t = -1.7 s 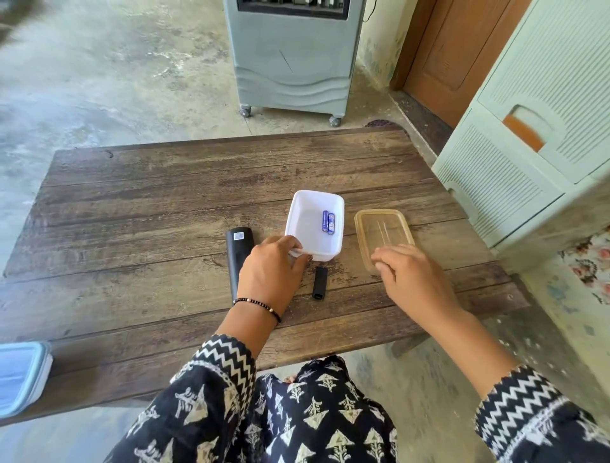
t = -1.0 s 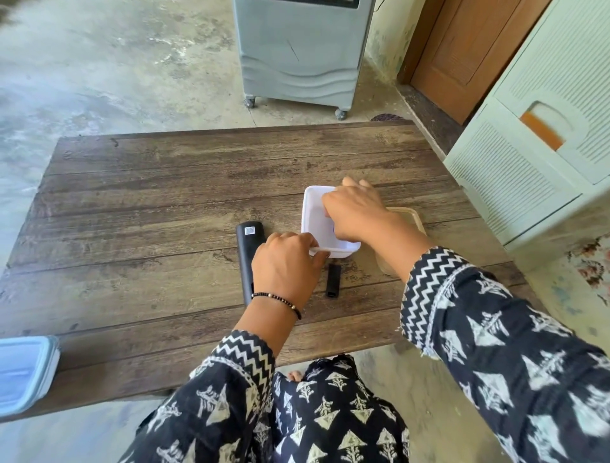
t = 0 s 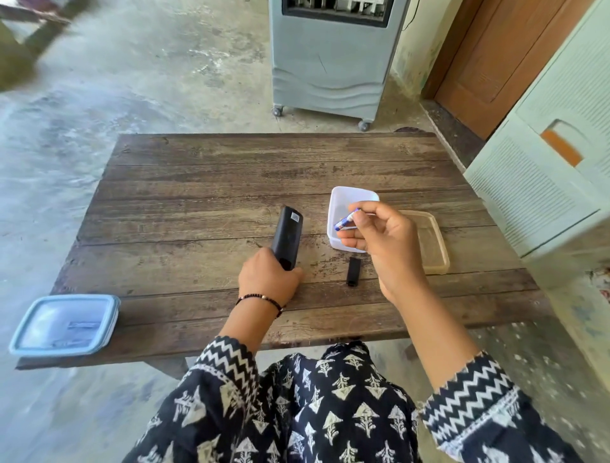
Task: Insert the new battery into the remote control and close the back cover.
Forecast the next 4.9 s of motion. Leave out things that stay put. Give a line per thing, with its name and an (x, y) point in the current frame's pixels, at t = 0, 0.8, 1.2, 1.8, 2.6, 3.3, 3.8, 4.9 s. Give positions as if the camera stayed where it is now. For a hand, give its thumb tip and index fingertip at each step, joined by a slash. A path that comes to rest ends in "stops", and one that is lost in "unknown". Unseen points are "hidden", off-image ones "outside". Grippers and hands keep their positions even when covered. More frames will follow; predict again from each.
black remote control: (285, 246) (283, 250) (291, 253) (289, 247) (284, 251) (286, 254) (295, 255) (289, 259)
blue battery: (348, 220) (298, 266) (305, 262) (301, 264) (290, 265) (290, 260) (300, 262) (294, 265)
blue battery: (365, 222) (365, 222) (365, 222) (365, 222) (365, 222) (365, 222) hidden (325, 251)
left hand: (298, 267)/(278, 261) (261, 237)/(300, 242) (273, 239)/(309, 247) (281, 238)/(311, 244) (269, 241)/(301, 246) (282, 250)/(300, 246) (292, 251)/(308, 248) (284, 254)/(306, 250)
right hand: (356, 212)/(349, 210) (307, 270)/(307, 262) (315, 246)/(314, 241) (301, 267)/(295, 259) (310, 277)/(291, 270) (310, 262)/(292, 251) (373, 218)/(364, 211) (332, 257)/(320, 246)

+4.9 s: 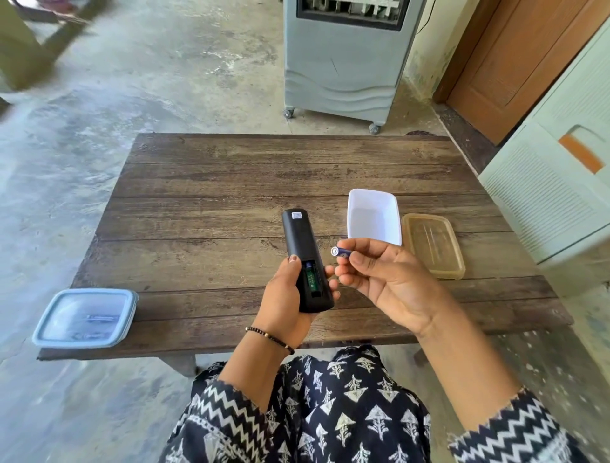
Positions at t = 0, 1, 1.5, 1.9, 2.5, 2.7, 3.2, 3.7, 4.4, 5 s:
black remote control: (306, 260) (301, 255) (300, 254) (302, 250) (300, 246) (298, 250) (301, 247) stops
blue battery: (309, 265) hidden hidden hidden hidden hidden (306, 253) hidden hidden hidden
blue battery: (343, 252) (310, 273) (311, 269) (313, 266) (314, 267) (314, 268) (324, 265) (317, 266) (312, 264) (311, 260)
right hand: (350, 259)/(338, 247) (315, 287)/(314, 283) (319, 280)/(313, 276) (319, 277)/(315, 271) (323, 277)/(311, 264) (321, 280)/(311, 267) (339, 266)/(327, 253) (317, 265)/(317, 264) (321, 271)/(315, 271) (335, 280)/(317, 266)

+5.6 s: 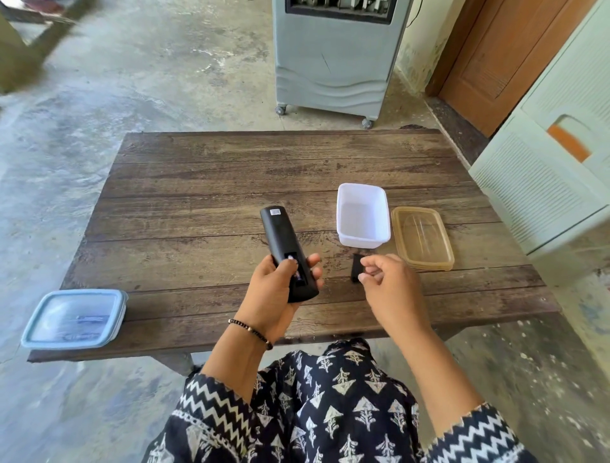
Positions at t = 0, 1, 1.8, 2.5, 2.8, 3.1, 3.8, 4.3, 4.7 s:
black remote control: (288, 253) (300, 244) (298, 245) (299, 244) (297, 241) (293, 243) (292, 240) (287, 242) (283, 245)
blue battery: (295, 268) (305, 261) hidden hidden hidden hidden hidden hidden hidden
black battery cover: (357, 268) (312, 277) (308, 273) (309, 272) (307, 265) (302, 271) (304, 271) (299, 269) (294, 272)
left hand: (302, 260)/(306, 244) (277, 234)/(322, 245) (278, 240)/(318, 243) (293, 242)/(318, 239) (289, 242)/(318, 239) (291, 245)/(309, 244) (293, 245)/(308, 239) (290, 247)/(303, 242) (284, 247)/(298, 244)
right hand: (363, 273)/(360, 259) (304, 299)/(304, 253) (310, 278)/(306, 259) (337, 270)/(303, 235) (320, 270)/(318, 253) (318, 271)/(311, 256) (311, 280)/(309, 264) (305, 279)/(303, 271) (321, 299)/(301, 269)

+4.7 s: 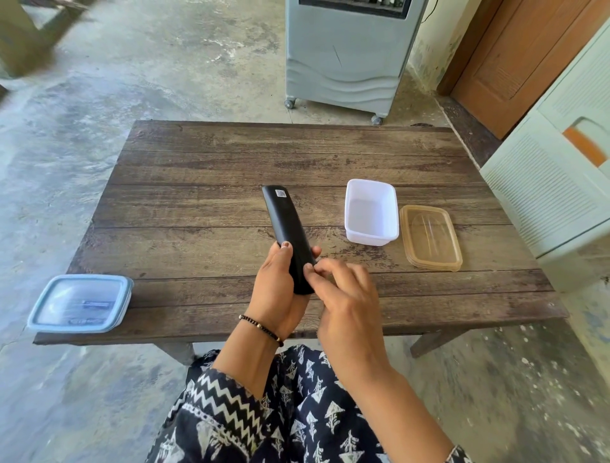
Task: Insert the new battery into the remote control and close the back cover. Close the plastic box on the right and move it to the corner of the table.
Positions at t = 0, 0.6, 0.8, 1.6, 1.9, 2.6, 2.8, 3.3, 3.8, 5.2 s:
white plastic box: (372, 212) (372, 212) (372, 212) (372, 212) (372, 212) (366, 222) (363, 223) (361, 223) (364, 224) (402, 206)
translucent orange lid: (431, 237) (431, 237) (431, 237) (431, 237) (437, 230) (373, 216) (370, 216) (366, 216) (369, 217) (407, 200)
left hand: (292, 241)/(305, 238) (288, 238)/(294, 226) (290, 253)/(280, 236) (348, 223)/(333, 205) (347, 211)/(333, 196) (349, 228)/(349, 226) (356, 230)/(343, 223) (353, 233)/(333, 203) (358, 224)/(339, 184) (385, 202)/(373, 195)
right hand: (327, 294)/(308, 263) (286, 272)/(287, 246) (289, 266)/(296, 243) (419, 232)/(438, 225) (408, 239)/(446, 230) (365, 221)/(387, 206) (375, 225)/(388, 192) (373, 223)/(386, 194) (370, 224)/(388, 193) (422, 222)/(420, 213)

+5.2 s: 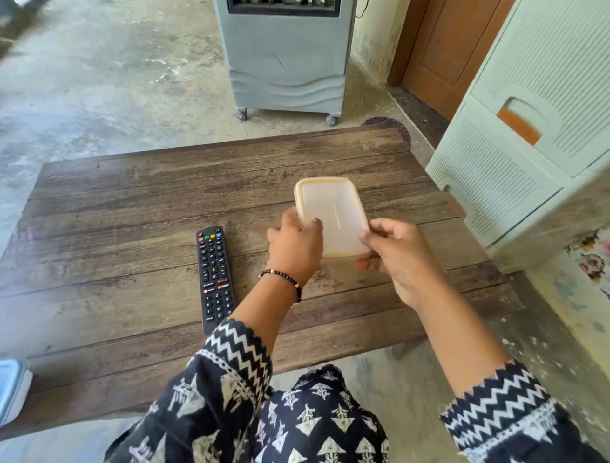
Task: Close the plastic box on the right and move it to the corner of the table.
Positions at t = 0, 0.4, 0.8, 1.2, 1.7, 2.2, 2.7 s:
black remote control: (215, 279) (215, 279) (215, 279) (215, 279) (215, 279) (222, 276) (263, 231)
white plastic box: (332, 221) (379, 155) (383, 136) stops
translucent orange lid: (332, 217) (379, 149) (383, 130) stops
left hand: (314, 220)/(304, 212) (368, 166)/(352, 147) (372, 143)/(359, 132) (371, 139)/(355, 134) (301, 185)/(297, 172) (216, 313)/(221, 288) (257, 264)/(261, 234)
right hand: (357, 235)/(355, 225) (403, 165)/(403, 156) (405, 142)/(407, 138) (409, 142)/(412, 140) (353, 196)/(347, 192) (238, 306)/(244, 285) (276, 260)/(276, 243)

